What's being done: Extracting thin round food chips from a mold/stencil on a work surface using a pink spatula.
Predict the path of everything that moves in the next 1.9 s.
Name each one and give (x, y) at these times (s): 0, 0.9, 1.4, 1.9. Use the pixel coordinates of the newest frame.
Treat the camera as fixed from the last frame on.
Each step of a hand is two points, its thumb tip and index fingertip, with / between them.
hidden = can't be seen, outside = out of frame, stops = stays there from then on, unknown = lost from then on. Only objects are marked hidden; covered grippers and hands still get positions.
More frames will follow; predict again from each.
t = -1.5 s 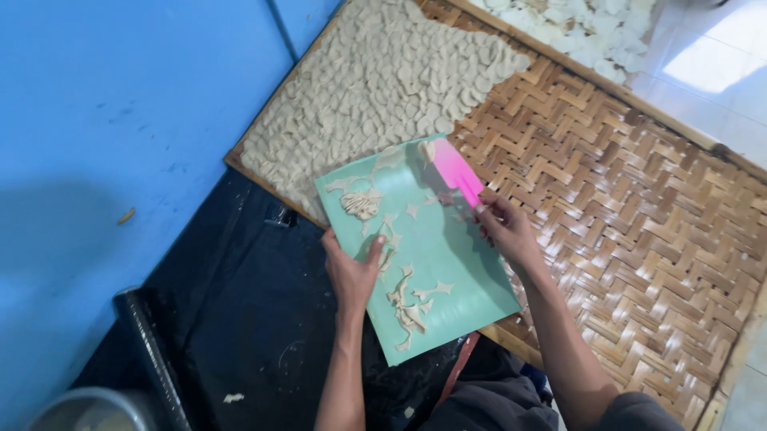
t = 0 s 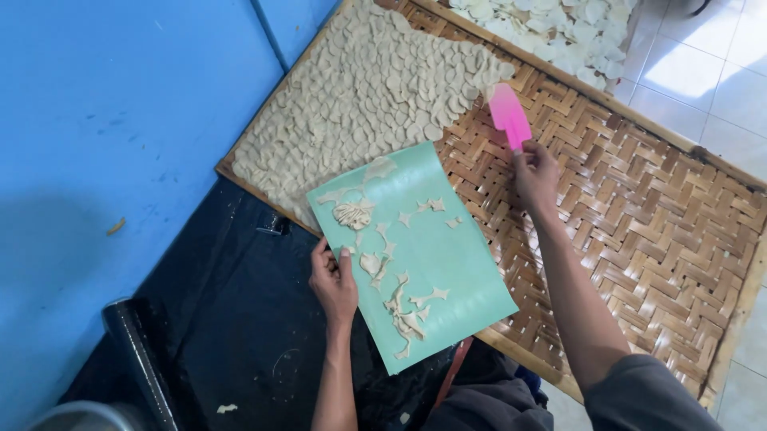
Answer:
pink spatula: (511, 117) (537, 93) (482, 169) (432, 173)
thin round dough chip: (490, 92) (514, 73) (505, 102) (505, 102)
right hand: (515, 149)/(517, 146) (546, 131)/(552, 115) (499, 209)/(505, 197) (454, 208)/(456, 194)

